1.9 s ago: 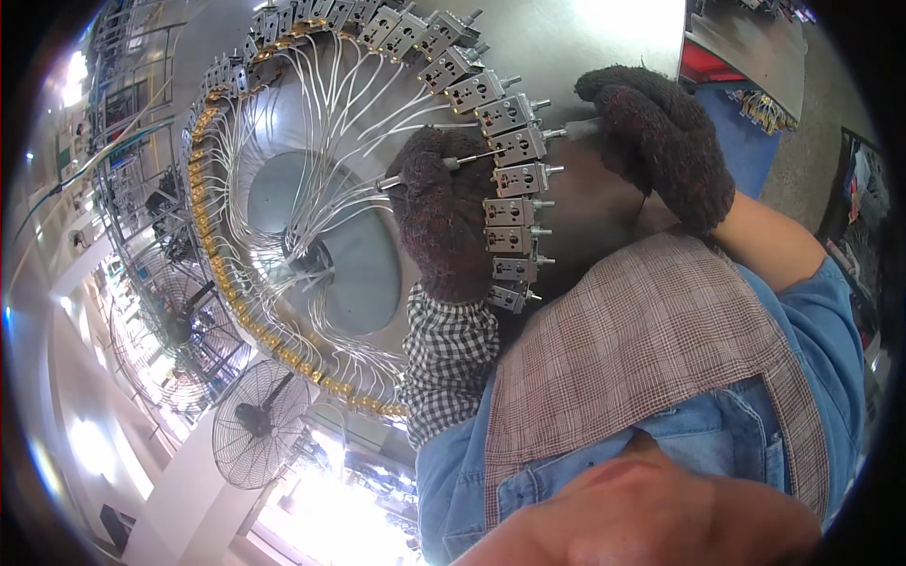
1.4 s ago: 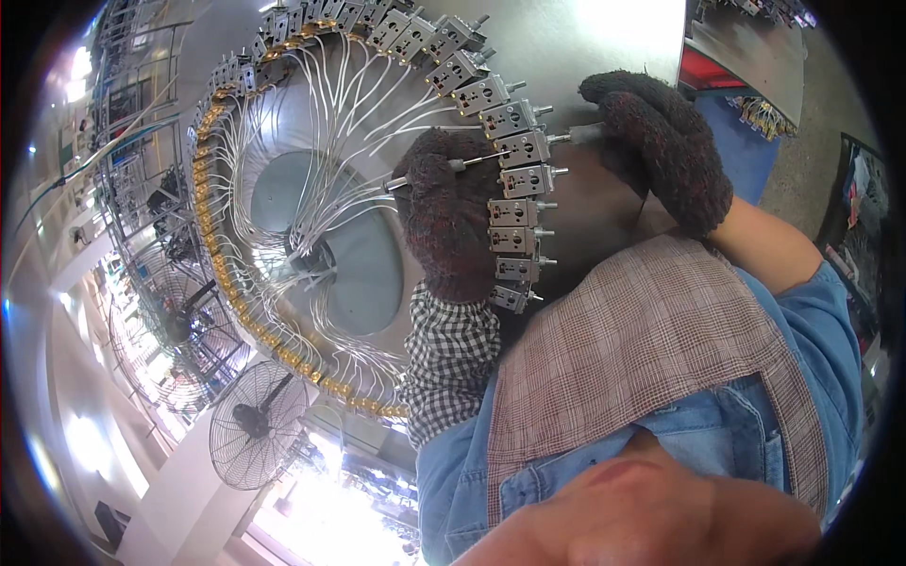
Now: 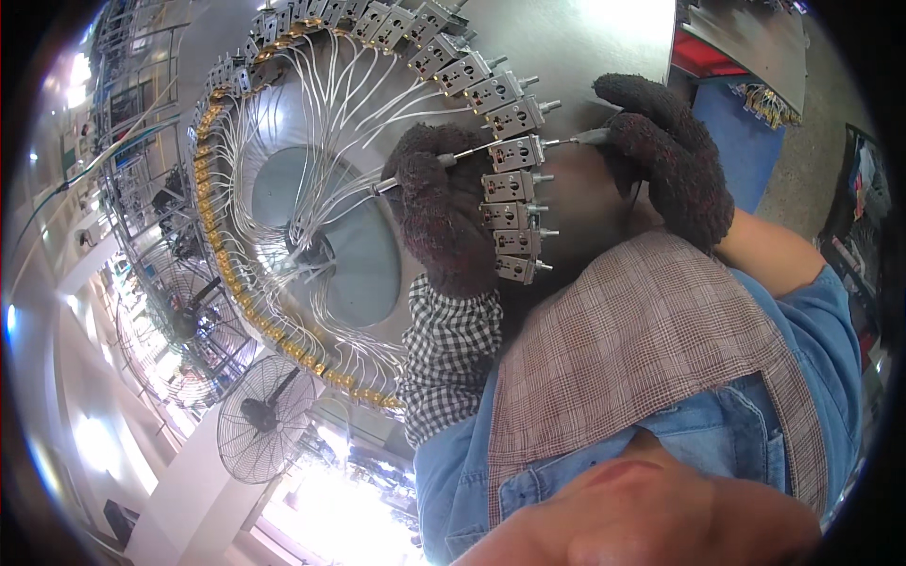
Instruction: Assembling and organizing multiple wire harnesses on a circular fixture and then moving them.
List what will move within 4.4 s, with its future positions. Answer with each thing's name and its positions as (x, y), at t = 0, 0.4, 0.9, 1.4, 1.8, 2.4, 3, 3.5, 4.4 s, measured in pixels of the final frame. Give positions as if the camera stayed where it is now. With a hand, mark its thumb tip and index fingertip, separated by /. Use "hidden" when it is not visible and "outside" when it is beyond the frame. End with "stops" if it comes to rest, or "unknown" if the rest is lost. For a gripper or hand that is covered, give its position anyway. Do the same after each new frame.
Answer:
left hand: (426, 171)/(436, 130) (401, 171)/(453, 140) (398, 172)/(427, 133) (409, 172)/(414, 132) (410, 174)/(407, 134) (422, 169)/(423, 135) (407, 171)/(414, 136) (420, 164)/(425, 128) (397, 167)/(412, 130)
right hand: (627, 124)/(602, 92) (620, 121)/(594, 92) (616, 120)/(588, 93) (609, 140)/(585, 110) (620, 132)/(593, 100) (615, 146)/(583, 110) (611, 125)/(585, 108) (612, 144)/(585, 118) (621, 130)/(592, 106)

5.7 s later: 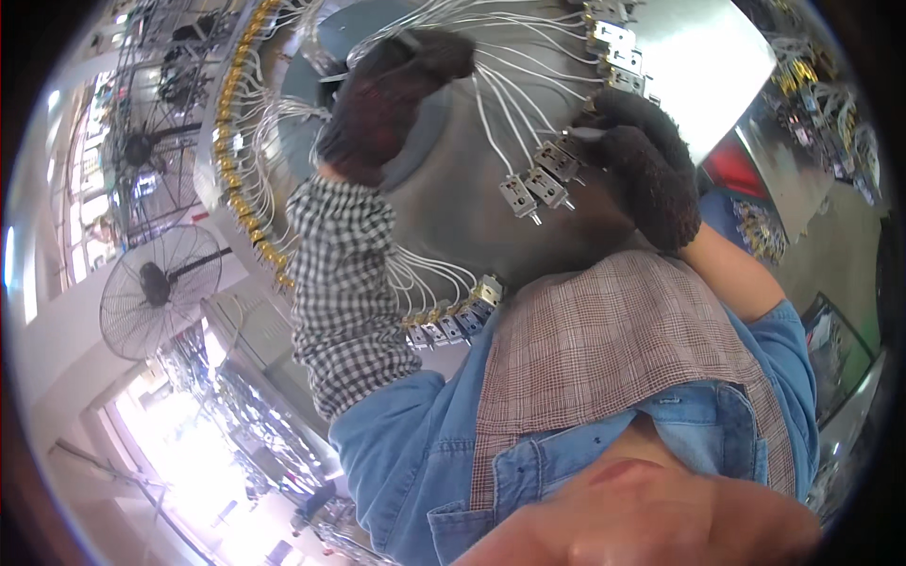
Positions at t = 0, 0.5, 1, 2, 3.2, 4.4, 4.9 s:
slim silver screwdriver with end cap: (402, 45) (330, 135) (352, 98) outside (472, 0) stops
gray-handled screwdriver: (586, 134) hidden hidden hidden outside outside outside
circular fixture with wire harnesses: (354, 88) (347, 93) (341, 104) (339, 90) (350, 65) stops
left hand: (451, 68)/(467, 48) (345, 153)/(352, 135) (340, 111)/(339, 98) outside outside outside outside
right hand: (620, 135)/(604, 103) (592, 107)/(586, 84) outside outside outside outside outside

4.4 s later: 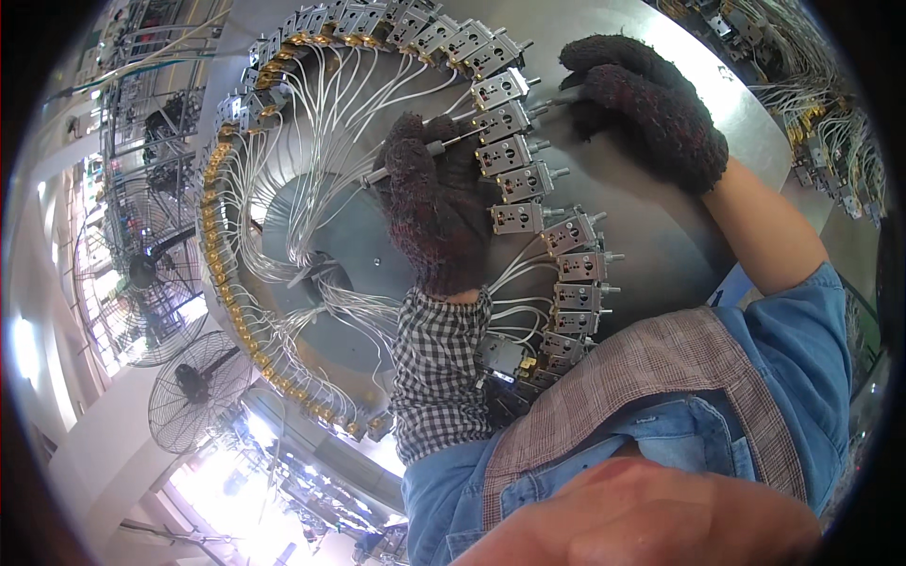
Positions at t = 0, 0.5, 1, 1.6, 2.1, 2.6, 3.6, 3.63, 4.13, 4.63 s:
right hand: (597, 78)/(569, 59) (595, 93)/(569, 68) (581, 106)/(560, 70) (573, 102)/(555, 62) (579, 89)/(564, 43) (585, 94)/(561, 48) (581, 100)/(555, 56) (583, 102)/(558, 58) (580, 74)/(561, 59) (590, 57)/(576, 28)

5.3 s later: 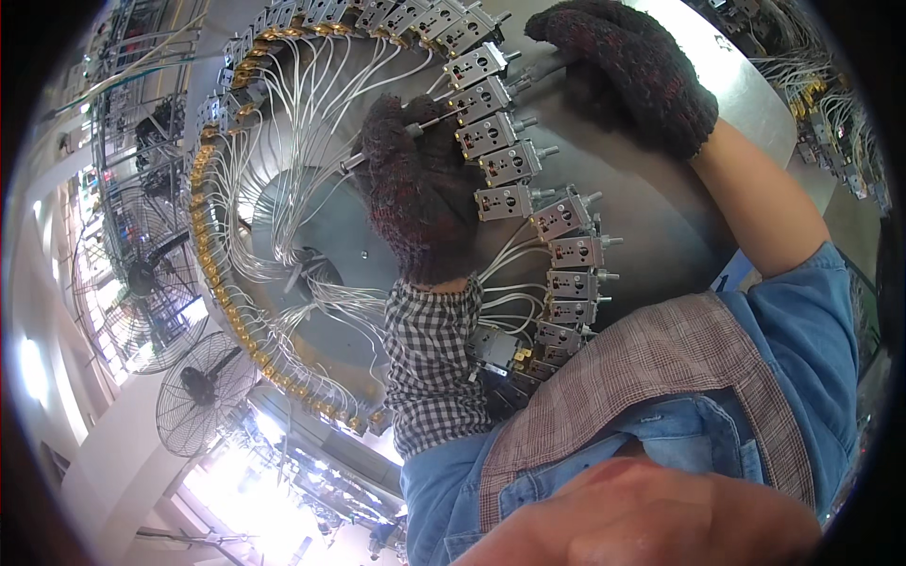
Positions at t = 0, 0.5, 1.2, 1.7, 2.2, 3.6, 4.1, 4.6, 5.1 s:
slim silver screwdriver with end cap: (402, 137) (400, 140) (405, 175) (404, 170) (403, 167) stops
gray-handled screwdriver: (548, 65) (548, 67) (573, 106) (563, 109) (555, 107) (561, 104) (559, 106) stops
left hand: (379, 129)/(387, 105) (374, 140)/(384, 107) (385, 178)/(392, 139) (379, 163)/(398, 135) (378, 162)/(394, 128) (388, 159)/(398, 125) (379, 159)/(396, 128) stops
right hand: (559, 18)/(548, 32) (567, 24)/(540, 18) (605, 84)/(576, 59) (594, 83)/(565, 66) (591, 93)/(564, 55) (584, 122)/(562, 68) (584, 92)/(556, 57) (581, 108)/(556, 67) (580, 78)/(553, 55)

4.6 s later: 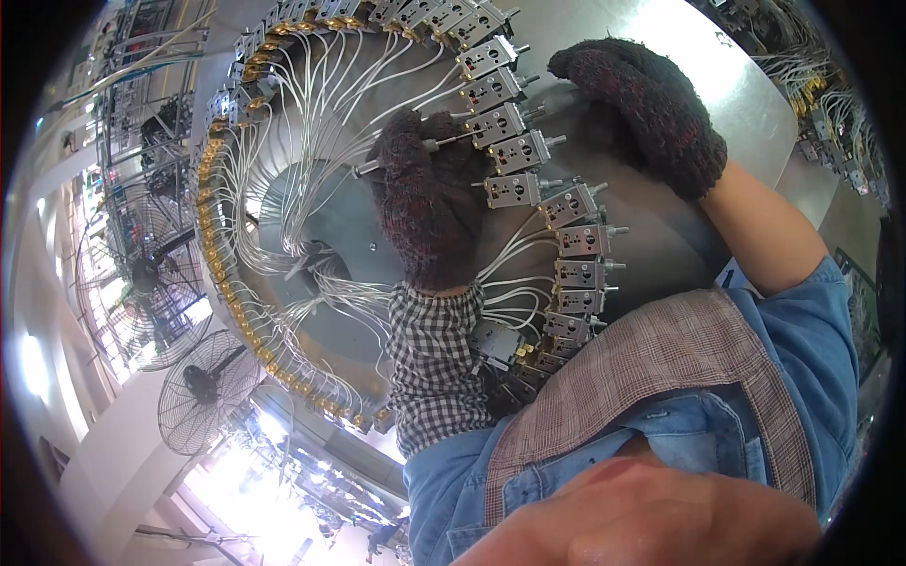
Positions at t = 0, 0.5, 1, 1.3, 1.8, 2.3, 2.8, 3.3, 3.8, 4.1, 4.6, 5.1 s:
slim silver screwdriver with end cap: (418, 150) (415, 153) (427, 187) (433, 185) (433, 183) stops
gray-handled screwdriver: (563, 100) (564, 104) (605, 121) (592, 133) (580, 133) stops
left hand: (393, 146)/(407, 118) (390, 150)/(406, 116) (397, 190)/(410, 151) (408, 188)/(419, 151) (412, 183)/(424, 147) (410, 183)/(426, 145) (419, 183)/(430, 146) (412, 184)/(428, 142) (411, 183)/(428, 141) (416, 184)/(429, 142) stops
right hand: (587, 103)/(562, 63) (586, 72)/(559, 52) (637, 97)/(608, 74) (626, 113)/(598, 85) (616, 111)/(587, 86) (606, 116)/(581, 77) (608, 133)/(582, 78) (608, 107)/(582, 76) (609, 101)/(584, 75) (613, 103)/(584, 78) (616, 107)/(588, 80) (613, 96)/(583, 84)

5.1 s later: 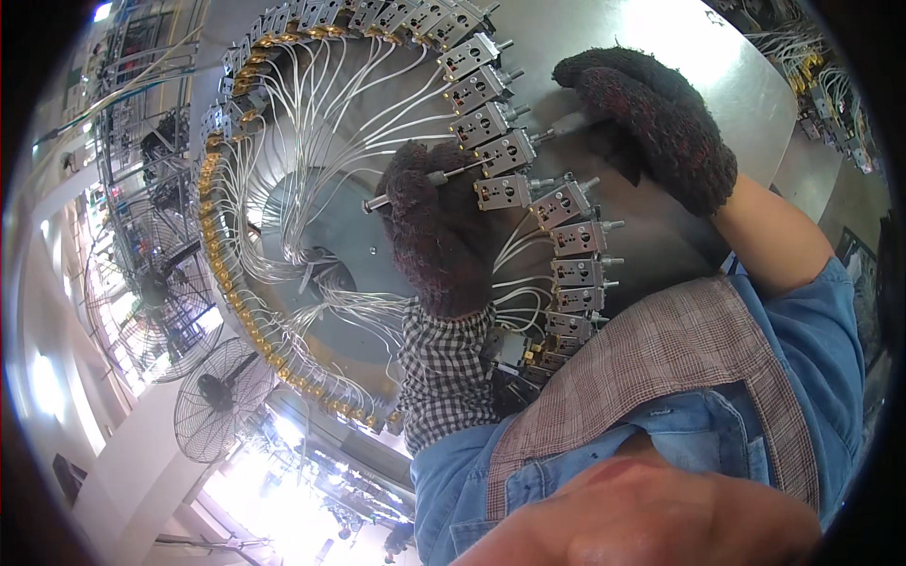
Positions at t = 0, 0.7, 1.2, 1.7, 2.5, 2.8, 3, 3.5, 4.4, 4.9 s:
slim silver screwdriver with end cap: (426, 183) (417, 198) (440, 207) (435, 202) (433, 197) (432, 195) stops
gray-handled screwdriver: (569, 123) (589, 120) (579, 158) (607, 159) (594, 169) stops
left hand: (408, 185)/(418, 148) (389, 203)/(407, 165) (414, 211)/(433, 168) (412, 211)/(429, 168) (418, 190)/(452, 172) (407, 187)/(447, 170) (409, 187)/(447, 166) (410, 187)/(437, 157) (402, 184)/(436, 159) (402, 186)/(428, 154)
right hand: (601, 86)/(570, 75) (627, 104)/(595, 69) (618, 157)/(589, 100) (646, 145)/(620, 105) (634, 164)/(615, 114) (626, 173)/(616, 123) (620, 173)/(603, 135) (625, 186)/(617, 134) (635, 166)/(611, 120) (633, 169)/(614, 115)

